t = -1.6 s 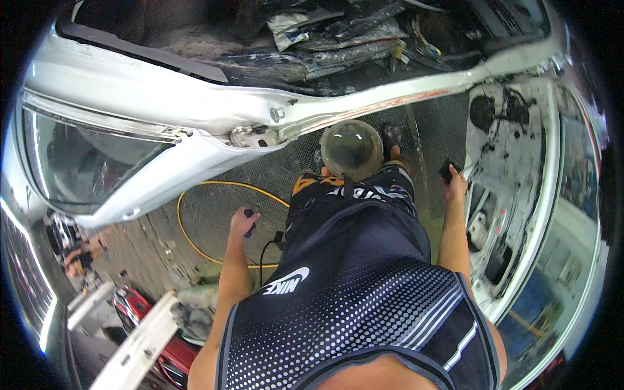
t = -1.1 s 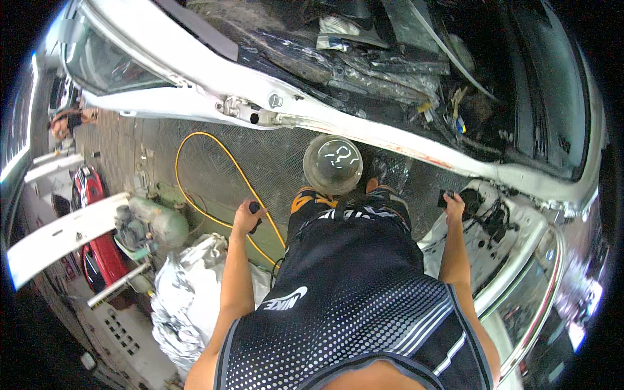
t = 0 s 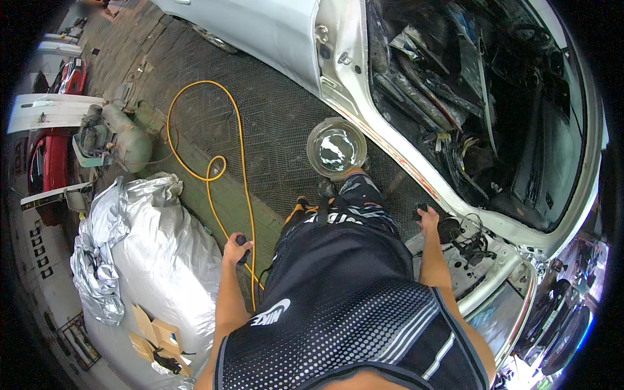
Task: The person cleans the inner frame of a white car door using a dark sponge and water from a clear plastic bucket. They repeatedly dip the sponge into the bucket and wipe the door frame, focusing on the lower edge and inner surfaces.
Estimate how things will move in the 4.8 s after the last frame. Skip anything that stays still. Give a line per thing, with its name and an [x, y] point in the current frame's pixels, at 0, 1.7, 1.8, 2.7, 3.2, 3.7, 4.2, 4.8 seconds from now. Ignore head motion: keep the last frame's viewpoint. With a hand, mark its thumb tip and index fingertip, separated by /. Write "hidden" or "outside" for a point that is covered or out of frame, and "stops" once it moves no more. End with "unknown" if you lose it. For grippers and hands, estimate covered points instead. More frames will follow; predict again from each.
dark blue sponge: [242, 245] [324, 156] [323, 153] [289, 122] stops
flat black sanding pad: [420, 212] hidden hidden hidden hidden [340, 115] [330, 132] [320, 150]
left hand: [252, 245]/[240, 236] [331, 156]/[332, 153] [331, 152]/[332, 148] [295, 121]/[289, 118] stops
right hand: [416, 209]/[419, 204] [352, 127]/[344, 120] [352, 127]/[343, 120] [337, 110]/[328, 102] [343, 115]/[335, 106] [347, 118]/[338, 110] [321, 111]/[309, 106] [320, 152]/[317, 146]

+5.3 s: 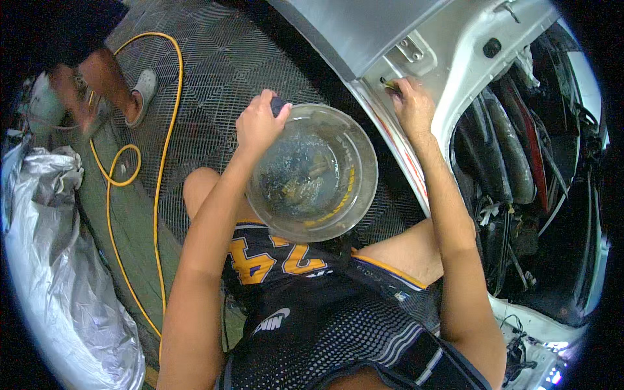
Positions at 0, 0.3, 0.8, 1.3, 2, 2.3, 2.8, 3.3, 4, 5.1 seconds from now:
flat black sanding pad: [390, 87] [369, 77] [375, 76] [360, 104] [344, 92] [371, 109] [371, 111] [371, 107] [360, 89] [361, 85]
right hand: [389, 93]/[395, 84] [375, 83]/[372, 78] [378, 82]/[377, 77] [361, 117]/[355, 103] [356, 109]/[346, 90] [378, 116]/[372, 96] [361, 117]/[369, 104] [369, 107]/[369, 99] [357, 95]/[360, 93] [360, 91]/[362, 87]

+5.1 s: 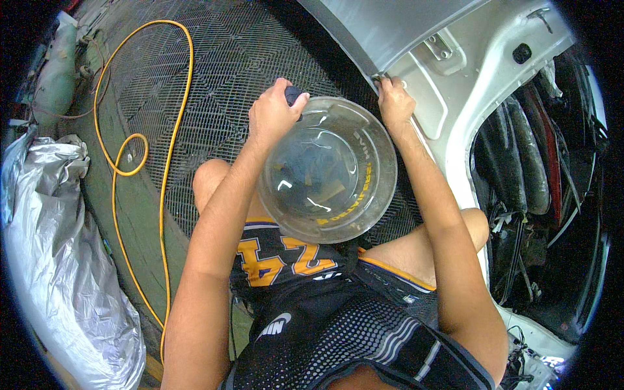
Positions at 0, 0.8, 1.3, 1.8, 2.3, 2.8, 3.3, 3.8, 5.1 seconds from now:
dark blue sponge: [293, 96] [288, 97] [289, 95] [290, 95] [288, 93] [282, 94] [307, 119] [289, 200] [309, 104]
flat black sanding pad: [381, 79] [377, 77] [381, 89] [392, 105] [390, 106] [371, 79] [396, 119] [390, 122] [385, 118]
left hand: [307, 95]/[287, 86] [305, 96]/[286, 88] [306, 95]/[286, 89] [305, 94]/[286, 88] [305, 93]/[284, 86] [301, 93]/[281, 87] [323, 124]/[315, 108] [296, 205]/[297, 197] [311, 111]/[315, 89]
right hand: [379, 85]/[382, 82] [380, 89]/[376, 82] [384, 99]/[375, 87] [394, 117]/[387, 106] [391, 116]/[385, 104] [372, 93]/[368, 79] [399, 134]/[396, 118] [390, 145]/[390, 120] [393, 123]/[390, 109]

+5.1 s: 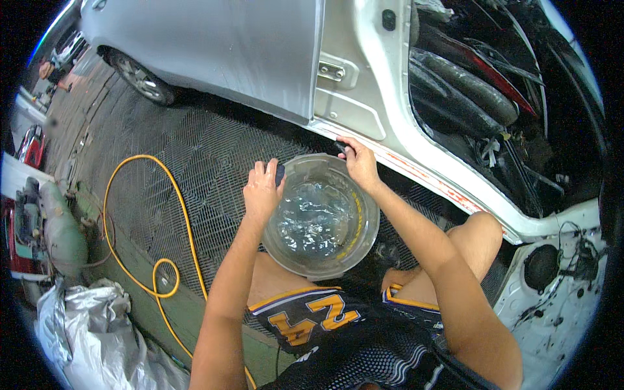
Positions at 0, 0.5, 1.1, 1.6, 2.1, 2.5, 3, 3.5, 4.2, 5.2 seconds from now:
dark blue sponge: [279, 175] [280, 172] [271, 171] [262, 177] [276, 172] [295, 166] [298, 166] [299, 163] [312, 185] [336, 218]
flat black sanding pad: [342, 147] [349, 149] [313, 220] [287, 200] [307, 206] [320, 210] [325, 187] [338, 54] [336, 173] [323, 195]
left hand: [284, 178]/[276, 161] [283, 180]/[274, 161] [276, 175]/[266, 160] [269, 178]/[258, 164] [286, 174]/[274, 159] [303, 170]/[293, 155] [304, 170]/[294, 154] [305, 169]/[295, 153] [322, 182]/[312, 170] [325, 195]/[323, 185]
right hand: [350, 147]/[341, 137] [350, 150]/[348, 141] [310, 218]/[308, 215] [285, 200]/[291, 193] [317, 213]/[318, 206] [316, 217]/[319, 209] [334, 187]/[320, 183] [342, 67]/[324, 55] [342, 167]/[338, 164] [336, 191]/[325, 194]

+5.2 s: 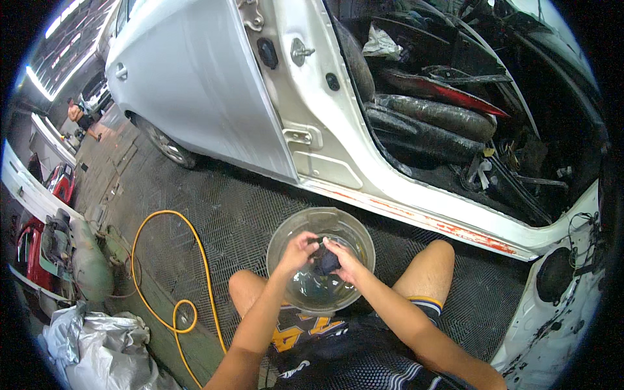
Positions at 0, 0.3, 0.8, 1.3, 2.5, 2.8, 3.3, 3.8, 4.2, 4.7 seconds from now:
dark blue sponge: [330, 262] [327, 261] [332, 258] [378, 202] [411, 205] stops
flat black sanding pad: [317, 243] [312, 245] [306, 248] [319, 257] [296, 117] [294, 116] [272, 83] [300, 115] [284, 119] [288, 118]
left hand: [319, 242]/[317, 234] [326, 250]/[322, 233] [304, 235]/[308, 234] [319, 251]/[315, 249] [309, 107]/[290, 120] [315, 104]/[286, 106] [297, 85]/[268, 77] [300, 102]/[285, 115] [302, 103]/[284, 119] [303, 104]/[281, 106]
right hand: [326, 238]/[320, 242] [325, 238]/[321, 242] [329, 237]/[325, 244] [372, 209]/[371, 192] [407, 213]/[401, 199] [405, 211]/[400, 196] stops

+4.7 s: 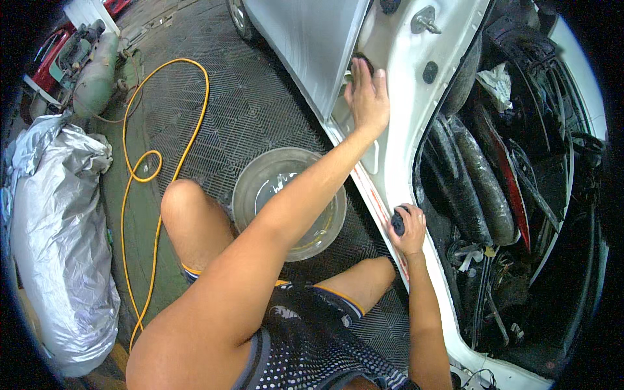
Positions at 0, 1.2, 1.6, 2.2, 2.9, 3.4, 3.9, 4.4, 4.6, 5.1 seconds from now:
flat black sanding pad: [363, 64] [399, 41] [396, 59] [375, 65] [376, 76] [372, 62] [374, 65] [371, 62] [388, 80] [380, 84]
left hand: [388, 65]/[366, 49] [396, 50]/[399, 35] [400, 89]/[395, 67] [396, 86]/[369, 66] [387, 97]/[379, 78] [390, 80]/[366, 64] [394, 78]/[365, 66] [400, 77]/[367, 63] [411, 95]/[376, 73] [410, 105]/[376, 79]

